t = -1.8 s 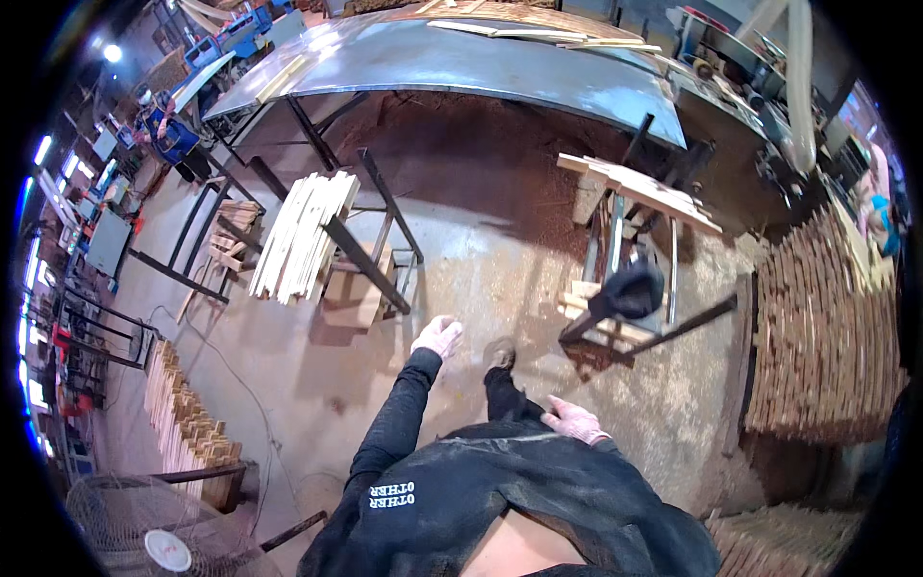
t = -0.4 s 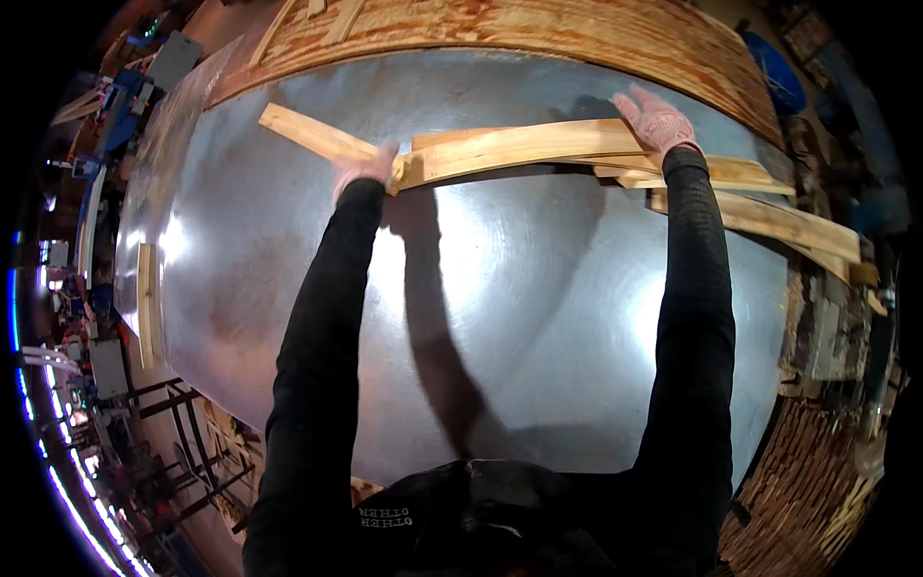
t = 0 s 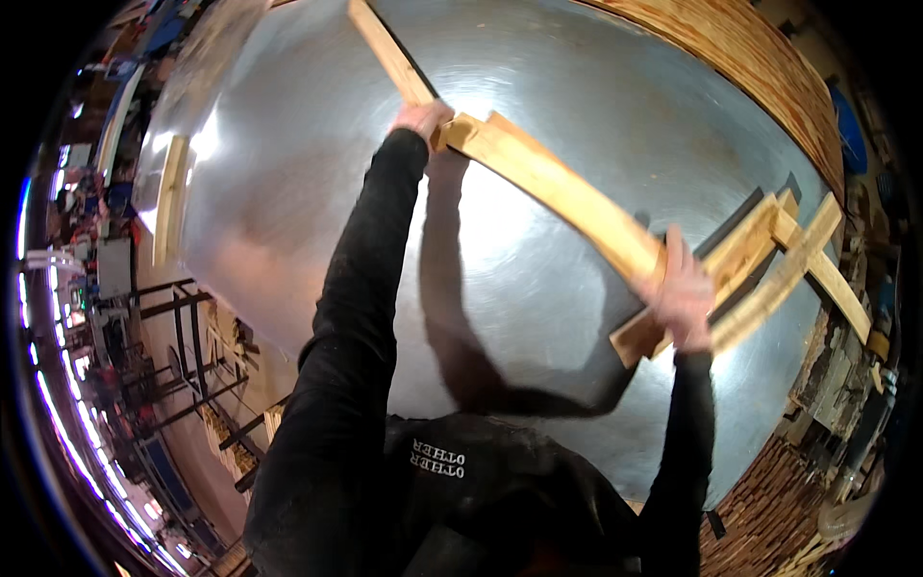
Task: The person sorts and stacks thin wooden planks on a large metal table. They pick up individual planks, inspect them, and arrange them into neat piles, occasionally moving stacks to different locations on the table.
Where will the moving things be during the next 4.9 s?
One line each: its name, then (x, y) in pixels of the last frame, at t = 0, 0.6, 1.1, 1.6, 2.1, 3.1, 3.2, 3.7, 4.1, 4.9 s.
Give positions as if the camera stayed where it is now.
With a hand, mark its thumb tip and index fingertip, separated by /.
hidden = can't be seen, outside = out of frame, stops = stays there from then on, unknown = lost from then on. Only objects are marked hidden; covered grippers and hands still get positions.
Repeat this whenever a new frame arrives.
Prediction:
knotty wooden plank: (395, 61) (324, 215) (436, 231) (439, 238) (385, 214) (385, 214) (385, 214) (388, 197) (374, 253) (398, 247)
thin wooden plank: hidden hidden (388, 237) (394, 233) (401, 227) (283, 154) (281, 165) (262, 167) stops
reddish wooden plank: (555, 166) (472, 304) (453, 273) (437, 246) (457, 241) (272, 155) (268, 167) (255, 172) hidden hidden
pale wooden plank: (562, 195) (506, 256) (471, 259) (454, 246) (465, 240) (268, 154) (265, 168) (259, 173) stops
pair of wooden planks: (721, 267) (579, 390) (579, 390) (579, 390) (579, 390) (664, 351) (652, 347) (545, 387) (382, 321) (358, 232)
thin wooden plank: hidden hidden hidden hidden hidden hidden hidden (308, 311) (308, 311) (521, 147)
left hand: (438, 106)/(439, 111) (311, 288)/(334, 285) (385, 334)/(423, 320) (401, 328)/(411, 312) (385, 339)/(422, 331) (285, 223)/(277, 225) (283, 219)/(271, 226) (367, 267)/(338, 235) (347, 298)/(384, 300) (377, 304)/(402, 291)
right hand: (634, 277)/(674, 233) (521, 380)/(500, 359) (458, 303)/(443, 301) (420, 303)/(444, 279) (436, 282)/(461, 265) (648, 347)/(691, 365) (645, 347)/(687, 363) (530, 452)/(578, 417) (425, 344)/(428, 324) (583, 240)/(635, 202)

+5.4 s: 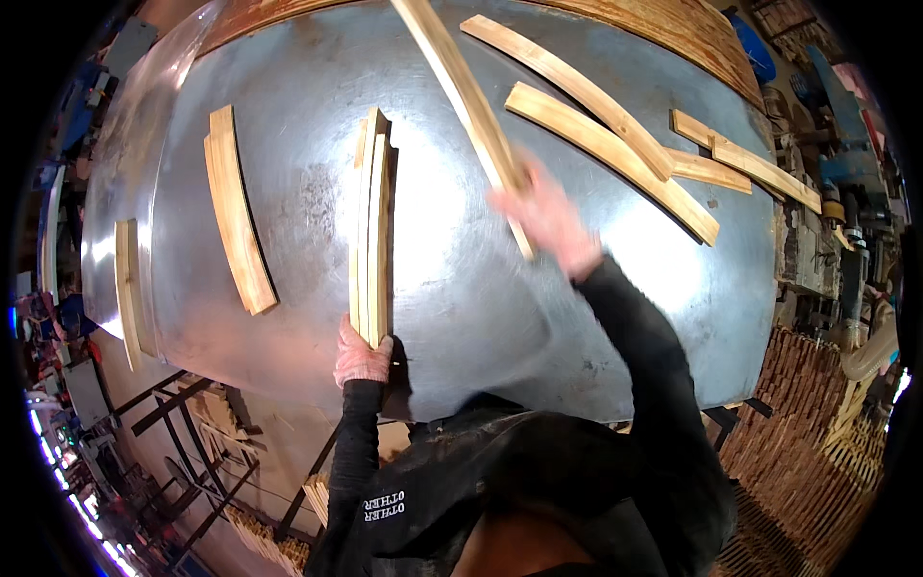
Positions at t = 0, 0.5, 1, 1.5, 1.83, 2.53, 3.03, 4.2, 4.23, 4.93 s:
knotty wooden plank: (375, 231) (373, 234) (374, 260) stops
pair of wooden planks: (362, 231) (361, 234) (361, 264) stops
thin wooden plank: (469, 108) (385, 239) (384, 263) stops
pale wooden plank: (620, 156) (589, 164) (557, 269) (345, 253) (223, 227) (252, 215) (252, 215) hidden hidden hidden
thin wooden plank: (577, 84) (561, 98) (556, 163) (541, 193) (492, 221) (394, 259) stops
short wooden plank: (704, 170) (704, 170) (704, 170) (704, 170) (704, 170) (655, 226) (535, 232) (237, 240) (234, 241) (235, 249)
bunch of wooden planks: hidden hidden (676, 143) (676, 143) (676, 143) (676, 143) (600, 97) (484, 171) (486, 171) (574, 228)
left hand: (385, 341)/(341, 313) (388, 345)/(348, 320) (527, 327)/(524, 306) (356, 273)/(340, 255) (248, 258)/(221, 258) (462, 301)/(421, 263) (527, 267)/(516, 248) (231, 249)/(209, 245) (227, 246)/(204, 244) (538, 280)/(503, 255)
right hand: (487, 198)/(516, 149) (612, 199)/(630, 141) (561, 188)/(549, 185) (561, 237)/(543, 250) (493, 301)/(493, 294) (623, 236)/(627, 199) (661, 147)/(651, 95) (520, 211)/(530, 143) (522, 210)/(531, 144) (577, 161)/(545, 164)

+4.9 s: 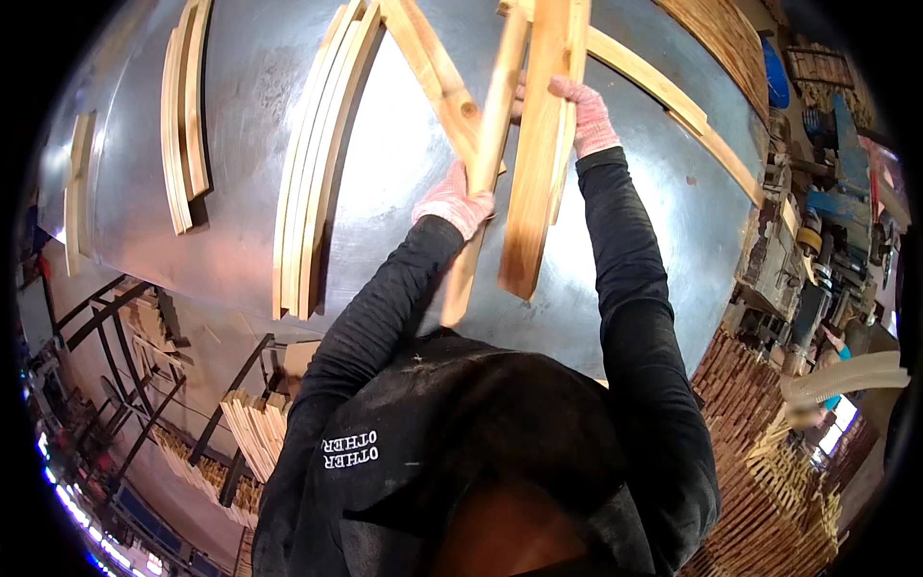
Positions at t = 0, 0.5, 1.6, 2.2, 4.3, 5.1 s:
knotty wooden plank: (314, 151) (314, 151) (314, 151) (314, 151) (263, 12) (223, 150)
pair of wooden planks: (298, 151) (298, 151) (298, 151) (298, 151) (250, 17) (206, 148)
thin wooden plank: (325, 156) (325, 156) (325, 156) (325, 156) (306, 9) (226, 160)
bunch of wooden planks: (541, 144) (498, 151) (404, 111) (361, 169) outside (244, 150)
pair of wooden planks: (570, 101) (590, 114) (501, 81) (480, 206) outside (259, 150)
thin wooden plank: hidden hidden hidden hidden outside (580, 15)
left hand: (489, 198)/(456, 168) (486, 170)/(457, 144) (397, 211)/(331, 175) (393, 197)/(348, 164) (281, 0)/outside (246, 254)/(191, 241)
right hand: (559, 82)/(523, 81) (549, 89)/(534, 84) (475, 135)/(509, 97) (440, 259)/(440, 228) outside (506, 37)/outside

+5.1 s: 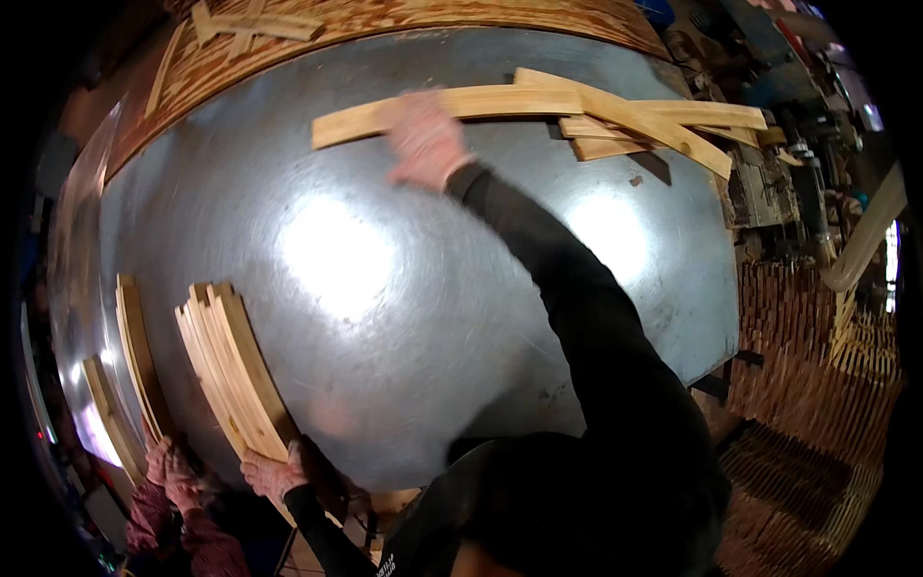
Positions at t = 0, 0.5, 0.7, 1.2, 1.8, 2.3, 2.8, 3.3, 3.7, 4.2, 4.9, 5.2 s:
knotty wooden plank: (231, 382) (266, 361) (266, 361) (266, 361) hidden hidden hidden hidden hidden hidden hidden hidden
pair of wooden planks: (216, 387) (242, 370) (242, 370) hidden hidden hidden hidden hidden hidden hidden hidden hidden
bunch of wooden planks: (248, 375) (288, 350) (288, 350) hidden hidden hidden hidden hidden hidden hidden hidden hidden
pair of wooden planks: (260, 372) (301, 345) (301, 345) hidden hidden hidden hidden hidden hidden hidden hidden hidden
thin wooden plank: (447, 104) (403, 275) (415, 270) (387, 316) (309, 369) (309, 369) (309, 369) (309, 369) hidden hidden hidden hidden
thin wooden plank: (627, 115) (617, 120) (608, 105) (544, 313) (662, 225) (669, 174) (564, 216) (499, 323) (480, 342) (508, 322) (498, 307) (474, 317)
bunch of wooden planks: (635, 133) (635, 133) (635, 133) (632, 247) (631, 258) (542, 340) (458, 337) (477, 335) (443, 353) (439, 343) (272, 390) (236, 385)
thin wooden plank: hidden hidden hidden hidden hidden (530, 289) (401, 290) (390, 331) (343, 368) stops
left hand: (293, 447)/(243, 453) (431, 307)/(439, 296) (384, 304)/(444, 283) (388, 350)/(385, 332) (601, 335)/(573, 266) (486, 444)/(475, 400) (475, 403)/(464, 377) (427, 384)/(421, 369) (461, 411)/(410, 389) (491, 383)/(412, 372) (312, 423)/(278, 402) (273, 429)/(254, 436)
right hand: (400, 170)/(394, 120) (545, 127)/(541, 99) (606, 94)/(621, 103) (541, 320)/(547, 269) (649, 271)/(664, 246) (651, 218)/(662, 204) (550, 236)/(550, 213) (510, 318)/(486, 312) (470, 338)/(459, 323) (515, 286)/(493, 301) (502, 306)/(495, 296) (483, 317)/(477, 306)

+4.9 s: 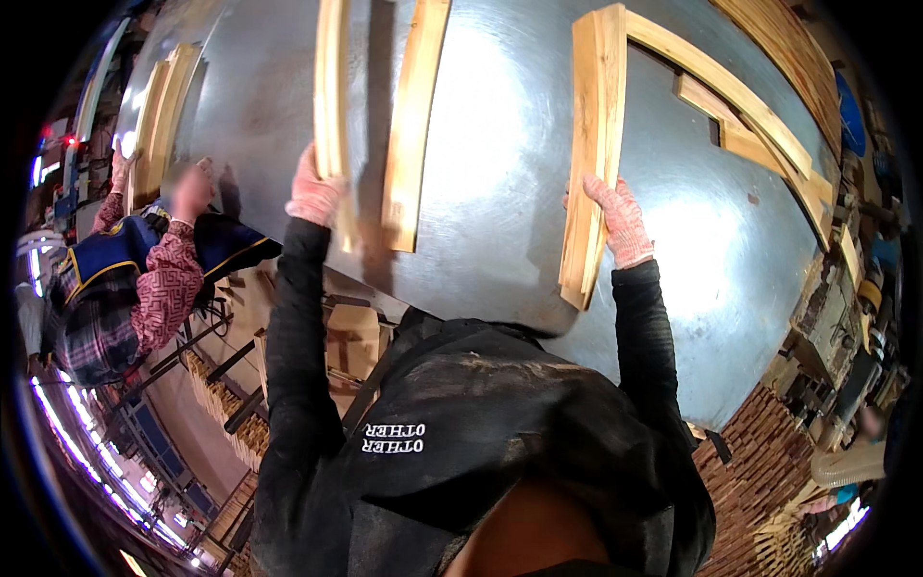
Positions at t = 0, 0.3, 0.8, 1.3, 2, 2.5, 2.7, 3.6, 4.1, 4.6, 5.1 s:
thin wooden plank: (594, 156) (567, 148) (527, 155) (463, 162) (421, 41) (421, 41) (421, 41) hidden hidden hidden hidden
bunch of wooden planks: (333, 115) (299, 113) (277, 112) hidden hidden hidden hidden hidden hidden hidden hidden
thin wooden plank: (412, 123) (412, 123) (417, 139) (443, 162) (384, 39) (384, 39) (384, 39) hidden hidden hidden hidden
knotty wooden plank: hidden hidden hidden hidden (757, 112) (767, 138) (706, 125) (435, 179) (422, 177) stops
thin wooden plank: hidden hidden hidden hidden hidden hidden hidden (479, 150) (313, 133) (301, 138) (301, 138)
bunch of wooden planks: hidden hidden hidden (734, 118) (734, 118) (699, 128) (641, 193) (599, 219) (604, 220) (616, 181) (608, 163)
left hand: (343, 172)/(326, 140) (301, 172)/(278, 172) (422, 213)/(409, 180) (460, 192)/(463, 180) (482, 55)/(468, 12) (721, 118)/(709, 91) (665, 174)/(644, 131) (424, 168)/(417, 176) (317, 156)/(304, 155) (394, 171)/(351, 140) (430, 152)/(426, 132)
right hand: (589, 179)/(585, 174) (566, 177)/(563, 172) (508, 154)/(526, 151) (472, 168)/(473, 144) (795, 196)/(792, 219) (765, 134)/(775, 166) (724, 126)/(731, 126) (447, 234)/(501, 200) (572, 262)/(631, 245) (617, 168)/(674, 164) (592, 156)/(637, 149)

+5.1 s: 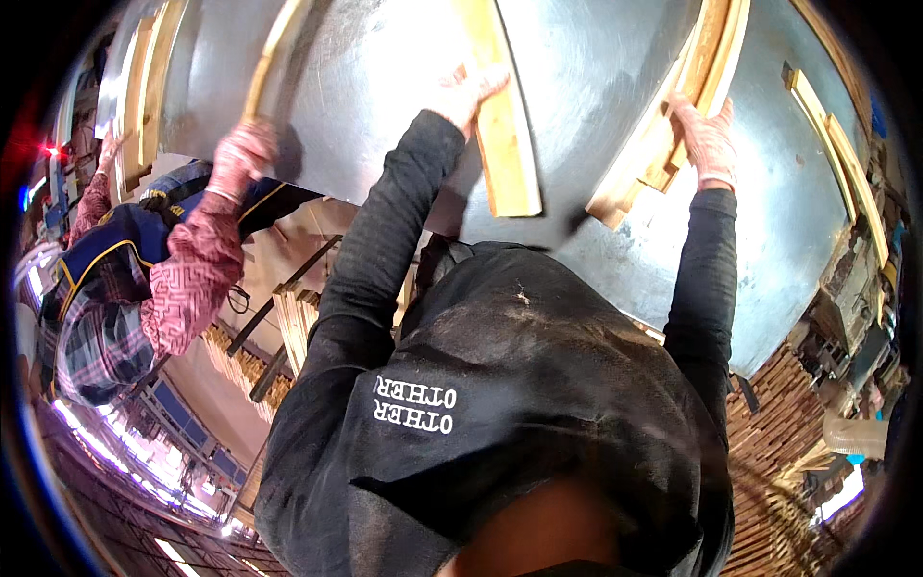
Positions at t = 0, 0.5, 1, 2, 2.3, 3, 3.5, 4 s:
knotty wooden plank: (498, 101) (472, 98) outside (300, 46) (307, 64) (307, 64) hidden hidden
bunch of wooden planks: (681, 108) (689, 110) (698, 100) (687, 120) (710, 148) (610, 79) (582, 89) (575, 65)
left hand: (505, 78)/(488, 57) (465, 75)/(453, 53) outside (301, 73)/(272, 66) (692, 168)/(663, 88) (571, 108)/(572, 82) (550, 106)/(520, 79) (494, 91)/(493, 75)
right hand: (673, 101)/(708, 100) (670, 119)/(707, 106) (668, 130)/(729, 122) (681, 139)/(726, 126) (703, 190)/(732, 174) (599, 179)/(629, 129) (565, 139)/(578, 107) (576, 104)/(580, 89)

